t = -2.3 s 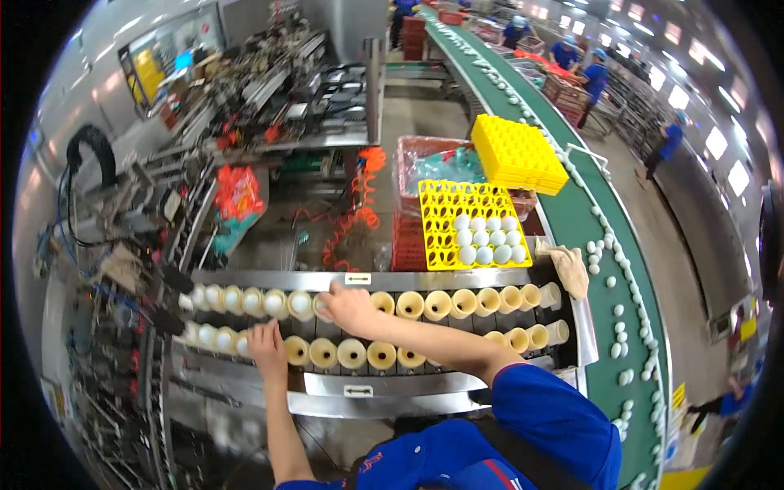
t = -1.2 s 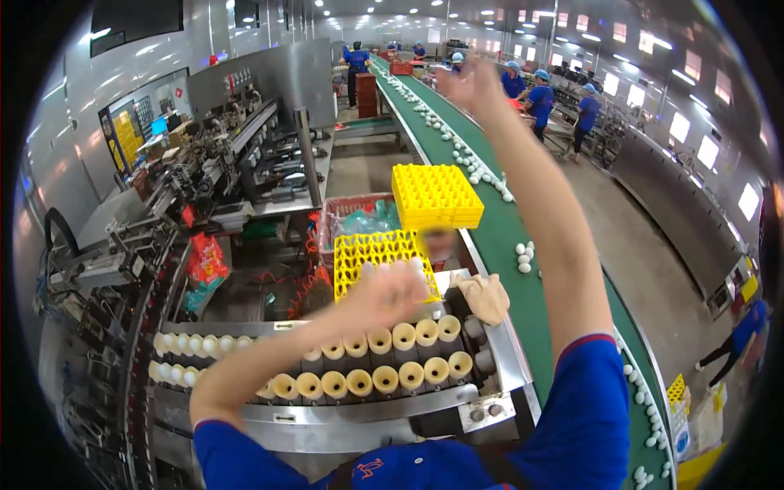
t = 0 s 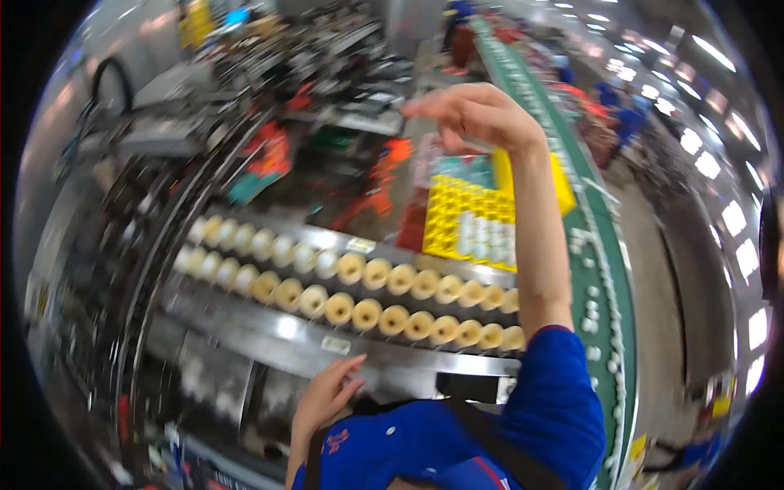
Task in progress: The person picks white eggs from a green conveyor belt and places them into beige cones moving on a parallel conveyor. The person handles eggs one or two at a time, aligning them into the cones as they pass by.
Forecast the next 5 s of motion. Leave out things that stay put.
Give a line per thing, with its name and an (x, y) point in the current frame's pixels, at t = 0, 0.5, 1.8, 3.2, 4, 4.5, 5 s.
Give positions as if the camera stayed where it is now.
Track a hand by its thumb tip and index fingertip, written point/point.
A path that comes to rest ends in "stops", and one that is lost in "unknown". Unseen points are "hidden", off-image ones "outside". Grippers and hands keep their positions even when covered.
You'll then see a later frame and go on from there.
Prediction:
bunch of white eggs: hidden hidden (585, 294) (265, 294) (213, 270) (231, 261) (232, 264)
bunch of white eggs: hidden hidden (592, 361) (629, 348) (309, 239) (348, 261) (361, 270)
left hand: (362, 385)/(362, 357) (362, 382)/(366, 361) (592, 307)/(586, 294) (235, 287)/(274, 279) (189, 261)/(210, 259) (250, 259)/(246, 251) (297, 248)/(291, 231)
right hand: (470, 111)/(441, 119) (297, 258)/(297, 251) (584, 363)/(591, 357) (626, 340)/(622, 335) (308, 254)/(314, 233) (331, 276)/(346, 245) (358, 244)/(360, 242)

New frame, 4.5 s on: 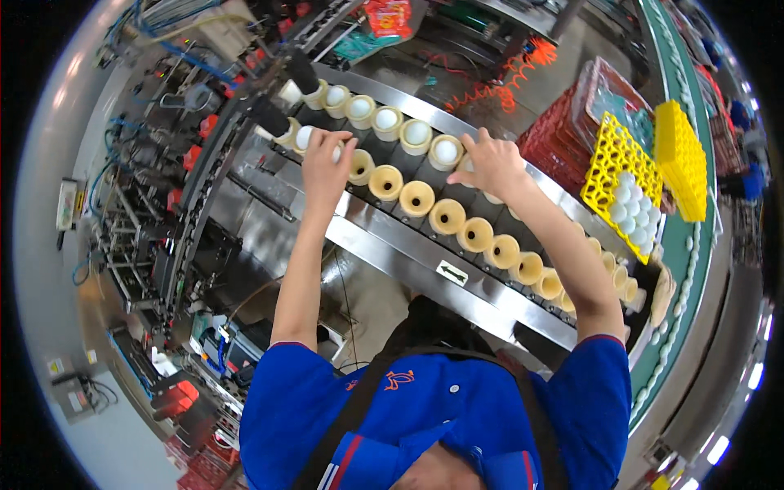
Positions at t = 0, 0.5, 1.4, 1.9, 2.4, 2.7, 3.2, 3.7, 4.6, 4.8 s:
bunch of white eggs: (473, 164) (491, 182) hidden hidden hidden hidden hidden hidden hidden hidden
bunch of white eggs: hidden hidden (623, 391) (617, 383) (655, 393) (659, 396) (346, 215) (375, 187) (332, 169) (332, 169)
bunch of white eggs: hidden hidden (616, 409) (614, 401) (612, 412) (640, 405) (590, 349) (437, 234) (420, 234) (391, 208)
left hand: (353, 146)/(347, 137) (412, 137)/(406, 116) (642, 358)/(653, 357) (612, 378)/(622, 386) (666, 377)/(657, 389) (669, 372)/(665, 380) (350, 199)/(331, 184) (392, 192)/(375, 173) (444, 169)/(451, 150) (447, 165)/(452, 153)
right hand: (451, 178)/(472, 145) (493, 151)/(495, 148) (611, 405)/(632, 399) (609, 403)/(615, 396) (615, 411)/(616, 406) (653, 401)/(651, 390) (596, 338)/(577, 321) (437, 238)/(440, 210) (414, 250)/(414, 227) (405, 238)/(406, 217)

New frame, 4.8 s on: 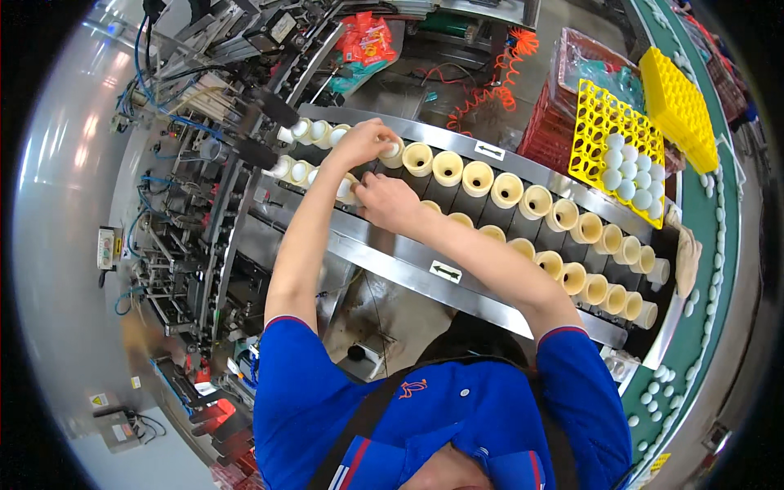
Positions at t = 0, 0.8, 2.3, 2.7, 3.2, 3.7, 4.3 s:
bunch of white eggs: (352, 191) (391, 205) hidden hidden hidden hidden hidden
bunch of white eggs: hidden hidden (681, 323) (706, 361) (628, 329) (374, 192) (373, 195)
bunch of white eggs: hidden hidden (677, 372) (686, 353) (702, 336) (609, 279) (473, 169)
left hand: (390, 150)/(393, 140) (425, 143)/(432, 131) (673, 336)/(682, 318) (714, 344)/(710, 355) (641, 320)/(637, 301) (397, 202)/(379, 184) (432, 147)/(426, 140)
right hand: (367, 211)/(363, 194) (410, 228)/(410, 214) (681, 370)/(682, 370) (690, 339)/(687, 340) (713, 330)/(703, 323) (627, 237)/(600, 257) (467, 195)/(473, 164)

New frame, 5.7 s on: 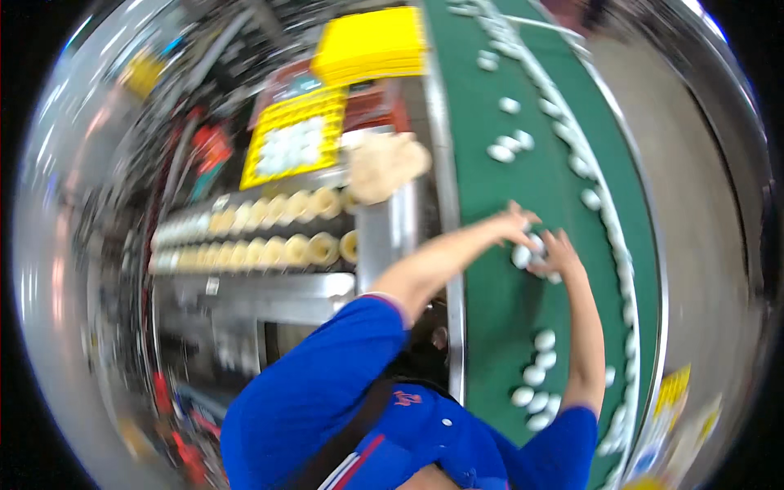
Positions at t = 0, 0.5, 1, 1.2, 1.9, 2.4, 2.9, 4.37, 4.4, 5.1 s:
bunch of white eggs: (527, 249) (537, 247) (399, 268) (227, 269) (172, 257) (173, 253) (175, 259) hidden hidden hidden
bunch of white eggs: (549, 265) (552, 301) (542, 266) (421, 240) (224, 218) (230, 219) (214, 223) hidden hidden hidden
bunch of white eggs: hidden hidden hidden hidden hidden hidden (491, 306) (555, 300) (558, 303) (181, 283)
bunch of white eggs: hidden hidden hidden hidden hidden hidden (506, 349) (566, 321) (564, 321) (284, 333)
left hand: (535, 253)/(536, 224) (536, 264)/(541, 238) (425, 221)/(462, 225) (263, 246)/(271, 229) (187, 257)/(178, 248) (201, 243)/(199, 243) (197, 230)/(186, 218) (551, 272)/(554, 283) (550, 252)/(561, 283) (172, 266)/(184, 259)
right hand: (531, 274)/(542, 232) (541, 307)/(553, 293) (563, 244)/(543, 241) (449, 209)/(431, 216) (232, 221)/(230, 215) (239, 230)/(234, 212) (263, 264)/(267, 255) (550, 317)/(564, 310) (549, 318)/(564, 312) (299, 282)/(290, 298)

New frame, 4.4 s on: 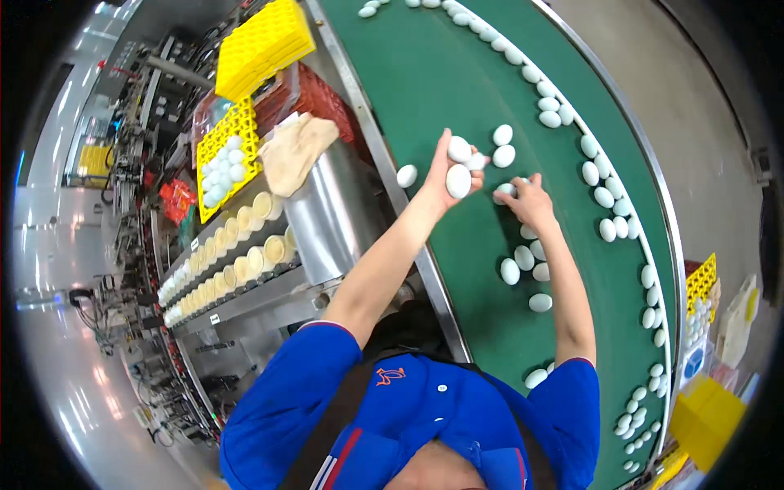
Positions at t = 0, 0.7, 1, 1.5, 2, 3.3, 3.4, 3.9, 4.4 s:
bunch of white eggs: (463, 164) (186, 313) (180, 306) (174, 306) (178, 307) hidden hidden hidden hidden
bunch of white eggs: (512, 190) (233, 284) (166, 290) (181, 269) (173, 273) hidden hidden hidden hidden
bunch of white eggs: hidden hidden hidden hidden (485, 214) (517, 169) (519, 167) (501, 176) (256, 281)
bunch of white eggs: hidden hidden hidden hidden (545, 335) (545, 335) (552, 321) (541, 315) (562, 306)
left hand: (444, 129)/(472, 151) (174, 304)/(183, 296) (189, 301)/(183, 300) (179, 291)/(179, 286) (182, 283)/(181, 277) (513, 187)/(540, 166) (517, 192)/(532, 169) (501, 147)/(516, 159) (231, 270)/(256, 245)
right hand: (496, 195)/(514, 185) (229, 240)/(239, 262) (183, 276)/(189, 252) (209, 269)/(196, 247) (201, 274)/(193, 254) (535, 332)/(547, 288) (537, 329)/(548, 290) (520, 328)/(529, 301) (563, 301)/(565, 285)

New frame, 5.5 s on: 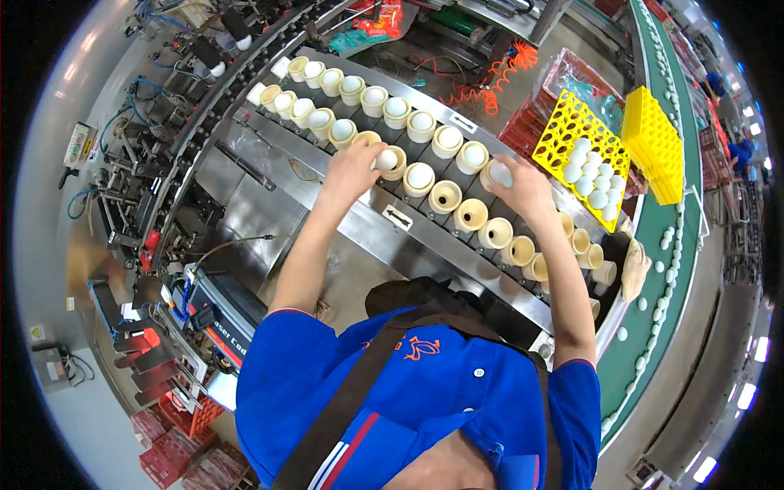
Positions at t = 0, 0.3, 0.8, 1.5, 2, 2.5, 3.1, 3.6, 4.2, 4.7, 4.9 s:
bunch of white eggs: (382, 160) (355, 119) (318, 122) (400, 162) hidden hidden hidden hidden hidden hidden hidden
bunch of white eggs: (500, 173) (518, 184) (485, 167) (514, 181) (514, 181) hidden hidden hidden hidden hidden hidden
bunch of white eggs: hidden hidden hidden (609, 373) (609, 373) (604, 355) (602, 373) (583, 348) (415, 178) (398, 164) (398, 164)
bunch of white eggs: hidden hidden hidden (580, 412) (580, 412) (580, 404) (591, 403) (614, 361) (504, 177) (507, 187) (527, 198)
left hand: (382, 171)/(386, 146) (375, 105)/(371, 101) (305, 110)/(300, 110) (411, 171)/(411, 153) (624, 341)/(626, 336) (599, 364)/(610, 352) (607, 372)/(608, 369) (600, 336)/(594, 314) (429, 194)/(415, 169) (413, 170)/(403, 147) (414, 159)/(412, 147)
right hand: (495, 188)/(503, 163) (509, 189)/(528, 175) (466, 133)/(470, 124) (456, 168)/(460, 160) (575, 390)/(595, 381) (574, 409)/(586, 401) (608, 401)/(603, 390) (634, 359)/(625, 333) (505, 181)/(516, 171) (501, 175)/(520, 166) (529, 186)/(529, 168)

